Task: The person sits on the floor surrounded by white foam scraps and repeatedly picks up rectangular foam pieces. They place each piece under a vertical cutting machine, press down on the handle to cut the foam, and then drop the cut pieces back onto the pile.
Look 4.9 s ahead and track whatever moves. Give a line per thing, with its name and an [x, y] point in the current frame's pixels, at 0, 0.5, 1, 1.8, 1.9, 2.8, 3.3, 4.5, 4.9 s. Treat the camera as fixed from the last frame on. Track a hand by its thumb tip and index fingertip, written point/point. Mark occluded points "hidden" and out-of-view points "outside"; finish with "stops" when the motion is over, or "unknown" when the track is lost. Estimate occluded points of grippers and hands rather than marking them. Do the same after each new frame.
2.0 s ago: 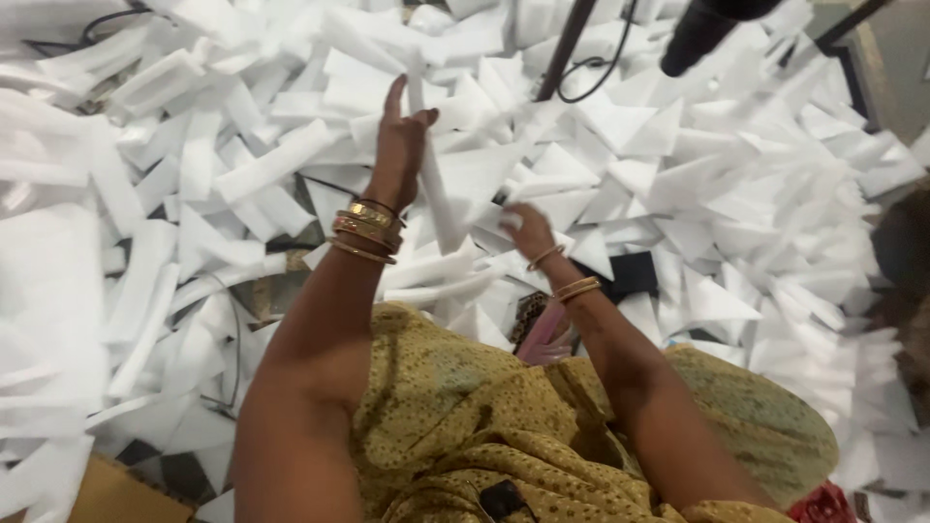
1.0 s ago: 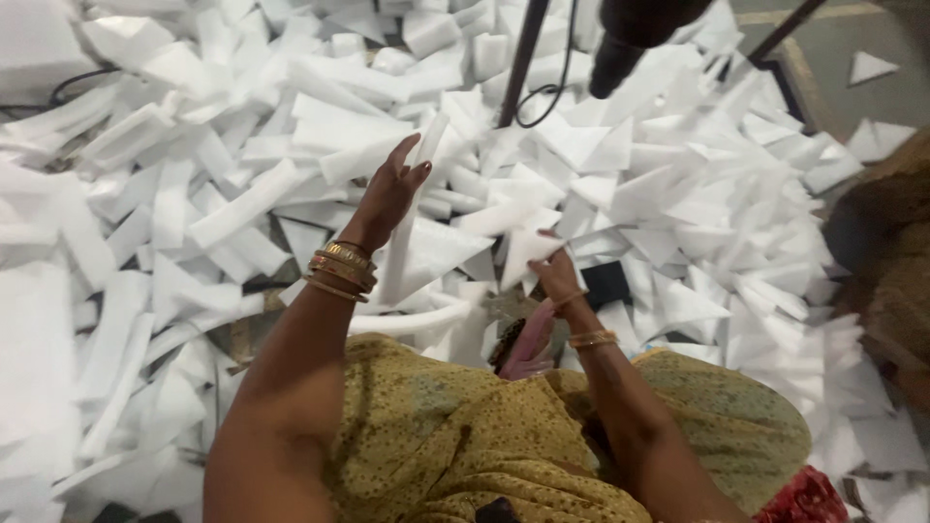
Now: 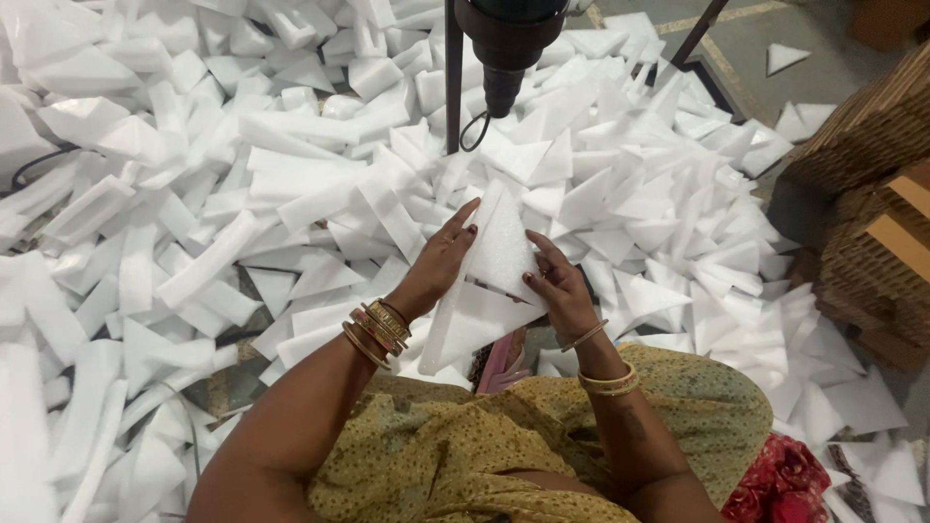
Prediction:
white foam strip with attached triangle: [455, 298] [466, 284] [492, 223] [386, 255] [316, 263] hidden hidden hidden hidden
white foam triangle: [504, 250] [508, 235] [521, 164] [421, 226] [343, 213] hidden hidden hidden hidden
long white foam strip: [389, 215] [389, 215] [389, 215] [389, 215] [389, 215] [389, 215] [376, 237] [450, 313] [473, 310]
white foam triangle: hidden hidden hidden hidden [480, 260] [480, 260] [425, 293] [527, 285] [519, 275]
left hand: [474, 231]/[480, 201] [473, 216]/[478, 188] [476, 143]/[489, 124] [376, 241]/[392, 208] [286, 225]/[277, 203] [323, 280]/[324, 264] [372, 286]/[369, 253] [465, 232]/[465, 208] [484, 235]/[486, 209]
right hand: [523, 277]/[527, 232] [525, 244]/[523, 205] [542, 166]/[529, 132] [517, 223]/[508, 213] [532, 231]/[525, 228] [480, 278]/[483, 255] [396, 277]/[406, 267] [545, 283]/[551, 260] [530, 270]/[528, 232]

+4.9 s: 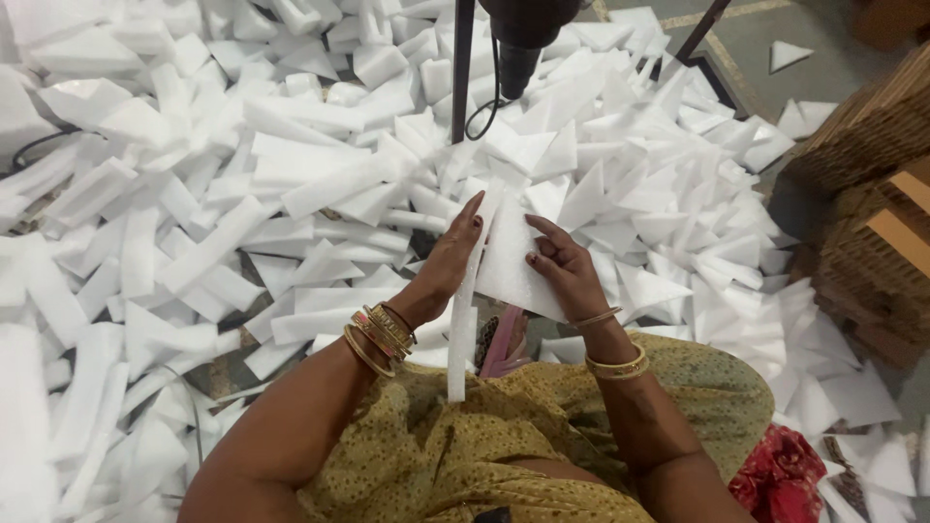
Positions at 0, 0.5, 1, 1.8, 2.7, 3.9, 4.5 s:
long white foam strip: [466, 298] [462, 298] [488, 221] [439, 276] [355, 197] [459, 267] [465, 271]
white foam triangle: [514, 264] [513, 261] [527, 185] [478, 223] [402, 224] [492, 293] [497, 295]
white foam triangle: hidden hidden hidden [501, 280] [494, 271] [504, 228] [504, 230]
left hand: [480, 221]/[483, 196] [484, 224]/[484, 193] [476, 142]/[506, 141] [436, 202]/[437, 165] [360, 170]/[319, 138] [472, 213]/[471, 175] [476, 221]/[472, 179]
right hand: [526, 259]/[525, 220] [527, 255]/[526, 217] [537, 172]/[536, 134] [486, 219]/[479, 178] [500, 281]/[501, 252] [517, 232]/[519, 188] [519, 238]/[520, 196]

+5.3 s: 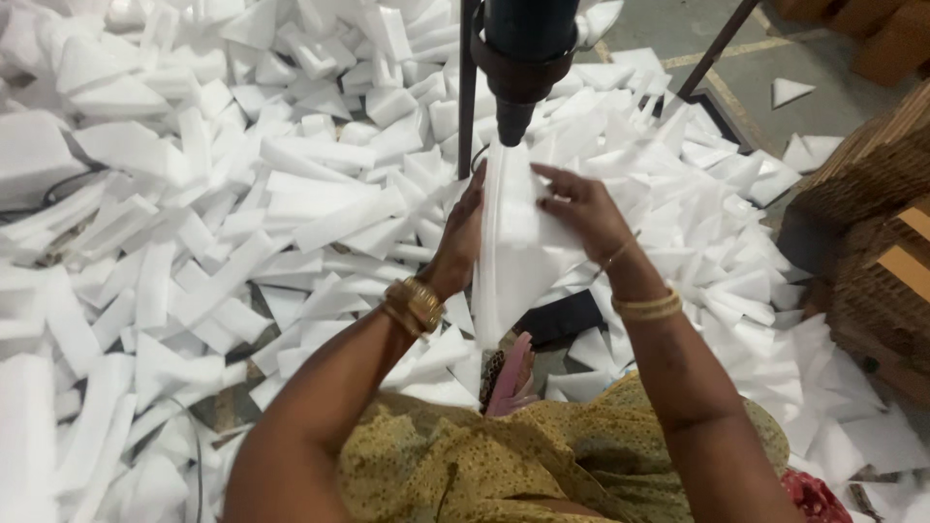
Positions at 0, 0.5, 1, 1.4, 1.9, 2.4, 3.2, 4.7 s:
long white foam strip: [488, 250] [433, 307] outside hidden hidden hidden hidden hidden
white foam triangle: [523, 283] [470, 323] outside hidden hidden hidden hidden hidden
white foam triangle: [526, 206] [463, 252] outside hidden hidden hidden hidden hidden
curved white foam strip: hidden hidden [351, 361] [351, 361] [326, 346] [339, 328] [405, 279] [460, 295]
white foam triangle: hidden hidden hidden hidden hidden [458, 361] [458, 361] [521, 284]
left hand: [486, 194]/[491, 160] [441, 247]/[432, 212] outside [184, 345]/[195, 347] [333, 352]/[307, 328] [367, 330]/[361, 329] [414, 233]/[398, 203] [454, 254]/[452, 230]
right hand: [541, 206]/[534, 170] [481, 252]/[474, 218] [454, 323]/[455, 312] [445, 378]/[436, 338] [429, 364]/[424, 337] [425, 363]/[393, 351] [434, 409]/[412, 383] [543, 301]/[552, 270]

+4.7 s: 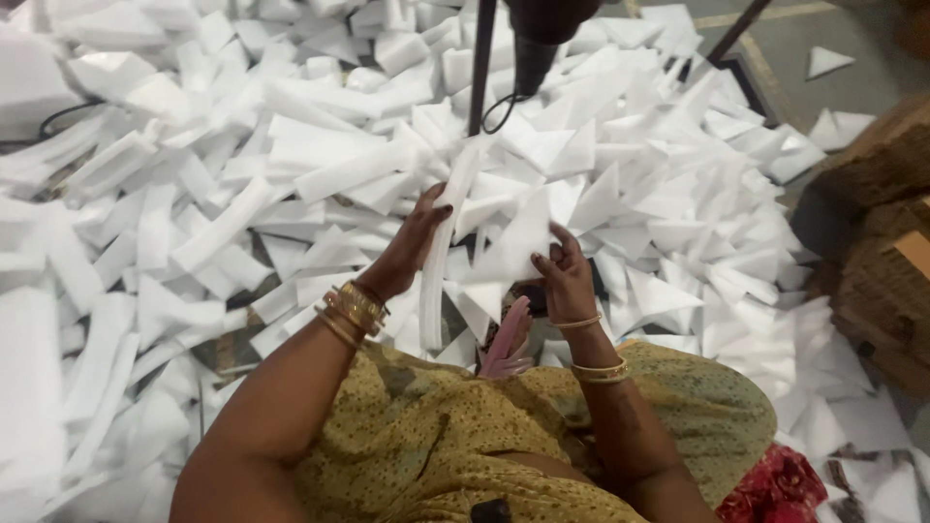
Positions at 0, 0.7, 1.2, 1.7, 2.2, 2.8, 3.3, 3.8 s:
curved white foam strip: [443, 247] [479, 286] [478, 276] [482, 274] [510, 198] [472, 250] [399, 210] [364, 189]
white foam triangle: [516, 247] [515, 263] [522, 248] [522, 249] [545, 170] [502, 216] [439, 238] [431, 223]
left hand: [445, 209]/[446, 185] [493, 244]/[491, 209] [491, 236]/[498, 199] [493, 237]/[495, 198] [499, 135]/[514, 122] [468, 207]/[469, 176] [400, 197]/[383, 158] [368, 150]/[366, 127]
right hand: [535, 264]/[547, 234] [512, 256]/[526, 233] [535, 244]/[540, 208] [532, 246]/[532, 210] [554, 150]/[550, 116] [509, 210]/[504, 177] [462, 241]/[450, 227] [475, 317]/[489, 285]

